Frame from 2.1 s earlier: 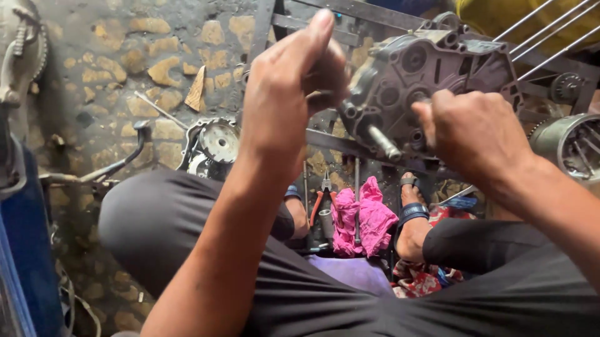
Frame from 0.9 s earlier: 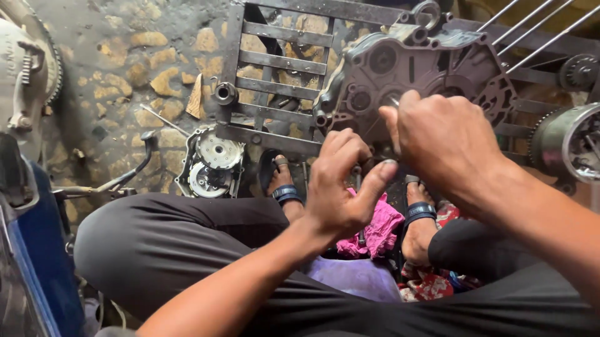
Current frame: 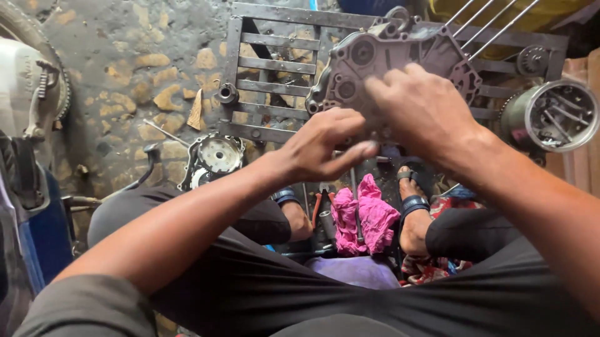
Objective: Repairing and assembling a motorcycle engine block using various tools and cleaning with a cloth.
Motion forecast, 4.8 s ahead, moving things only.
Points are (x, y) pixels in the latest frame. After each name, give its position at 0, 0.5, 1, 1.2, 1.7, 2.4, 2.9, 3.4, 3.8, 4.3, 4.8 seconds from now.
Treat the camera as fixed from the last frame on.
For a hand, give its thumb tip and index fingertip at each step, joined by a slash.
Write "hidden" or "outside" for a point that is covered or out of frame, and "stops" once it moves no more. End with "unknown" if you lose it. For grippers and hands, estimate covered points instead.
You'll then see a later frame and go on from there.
left hand: (371, 151)/(355, 143) (349, 137)/(343, 120) (342, 132)/(343, 116) (350, 135)/(341, 119) (341, 137)/(346, 121) (385, 127)/(353, 146) (371, 143)/(332, 147) (365, 141)/(338, 150) (369, 114)/(343, 141) (368, 108)/(349, 141) (374, 129)/(348, 148)
right hand: (378, 113)/(383, 93) (360, 85)/(400, 100) (364, 97)/(386, 75) (362, 89)/(390, 101) (375, 86)/(408, 71) (413, 63)/(432, 48) (405, 49)/(418, 34) (407, 43)/(424, 27) (406, 35)/(422, 16) (384, 86)/(412, 90) (380, 104)/(418, 111)

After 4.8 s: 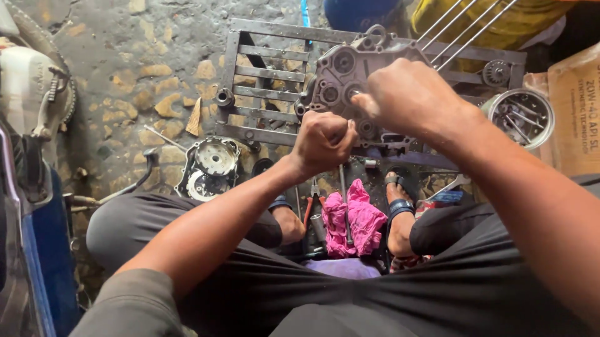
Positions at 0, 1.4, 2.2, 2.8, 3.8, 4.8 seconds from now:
pink cloth: (352, 222) (364, 169) (333, 165) (325, 162) (358, 210) (355, 205)
left hand: (353, 124)/(331, 141) (369, 168)/(387, 173) (333, 116)/(350, 117) (331, 111)/(333, 127) (349, 99)/(327, 127) (356, 113)/(335, 139)
right hand: (358, 102)/(390, 108) (365, 133)/(361, 120) (339, 137)/(347, 135) (345, 142)/(353, 141) (376, 237)/(364, 216) (362, 221)/(356, 217)

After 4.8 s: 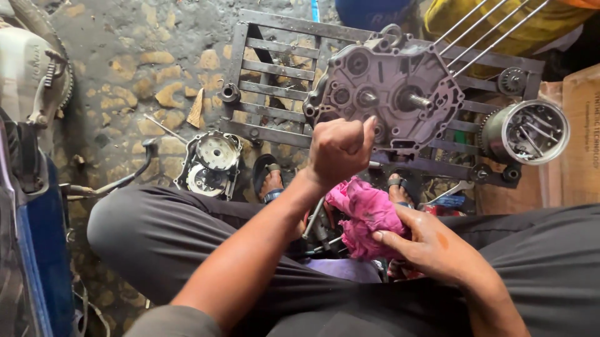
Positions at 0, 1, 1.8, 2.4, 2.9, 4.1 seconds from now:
pink cloth: (366, 215) (361, 214) (367, 217) (382, 160) (383, 167) (361, 221)
left hand: (372, 119)/(348, 146) (374, 119)/(341, 144) (370, 132)/(348, 148) (383, 141)/(356, 153) (381, 149)/(361, 155) (348, 100)/(350, 99)
right hand: (371, 233)/(364, 226) (367, 234)/(363, 226) (376, 235)/(376, 227) (380, 104)/(386, 101) (379, 110)/(387, 105) (367, 234)/(363, 219)

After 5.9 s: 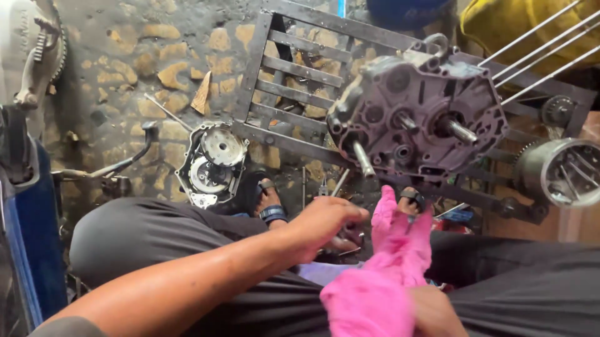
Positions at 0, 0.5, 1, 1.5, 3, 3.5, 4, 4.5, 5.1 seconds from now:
round metal coil spring with collar: hidden (366, 203) (355, 176) (356, 161) (384, 154) (343, 179) (337, 169) (331, 150) (334, 146)
left hand: (368, 215)/(371, 221) (364, 196)/(376, 193) (339, 158)/(352, 156) (329, 134)/(348, 132) (309, 129)/(331, 136) (326, 174)/(333, 161) (327, 174)/(327, 163) (326, 159)/(324, 150) (329, 154)/(328, 145)

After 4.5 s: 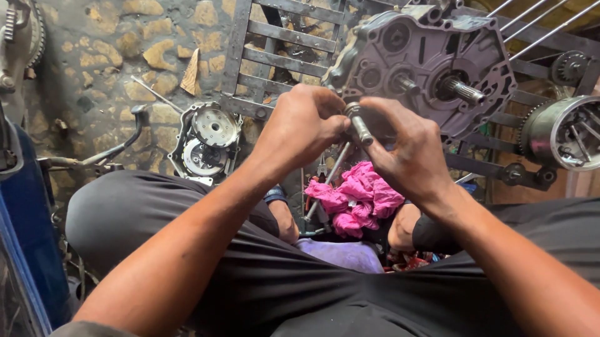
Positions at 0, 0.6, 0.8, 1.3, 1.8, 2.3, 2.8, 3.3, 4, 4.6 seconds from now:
red-handled pliers: (323, 177) (323, 177) (323, 177) (323, 177) (323, 177) (323, 177) (323, 177) (323, 177) (317, 177) (311, 177)
left hand: (346, 122)/(343, 113) (349, 116)/(347, 107) (350, 117)/(348, 107) (349, 116)/(337, 104) (351, 117)/(334, 109) (348, 115)/(331, 110) (354, 118)/(327, 110) (363, 115)/(351, 106) (391, 148)/(408, 130) (394, 196)/(402, 187)
right hand: (360, 132)/(364, 99) (363, 126)/(364, 96) (362, 125)/(363, 99) (370, 123)/(367, 99) (372, 126)/(366, 101) (371, 122)/(368, 101) (374, 123)/(372, 105) (386, 153)/(390, 143) (330, 197)/(334, 192) (378, 186)/(389, 180)

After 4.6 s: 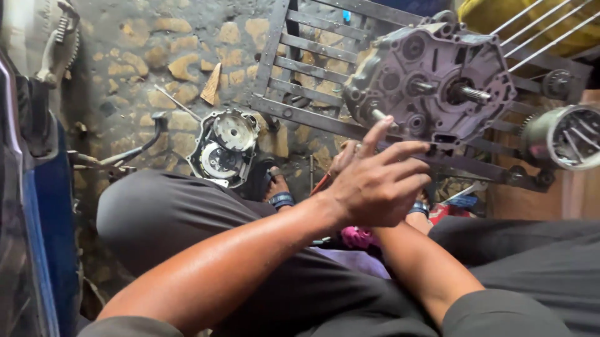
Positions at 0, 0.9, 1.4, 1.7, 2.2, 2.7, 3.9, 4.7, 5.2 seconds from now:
red-handled pliers: (328, 178) (360, 213) (423, 166) (417, 114) (388, 108) (402, 120) (385, 157) (416, 117) (350, 21)
left hand: (414, 191)/(422, 182) (357, 122)/(349, 111) (359, 123)/(349, 111) (359, 122)/(349, 110) (357, 123)/(348, 110) (363, 126)/(352, 109) (364, 126)/(352, 111) (363, 121)/(353, 112) (361, 121)/(353, 121)
right hand: (393, 189)/(404, 185) (364, 208)/(362, 215) (432, 182)/(410, 189) (418, 127)/(434, 143) (392, 116)/(452, 138) (413, 128)/(418, 160) (401, 148)/(378, 161) (427, 102)/(420, 105) (372, 19)/(360, 10)

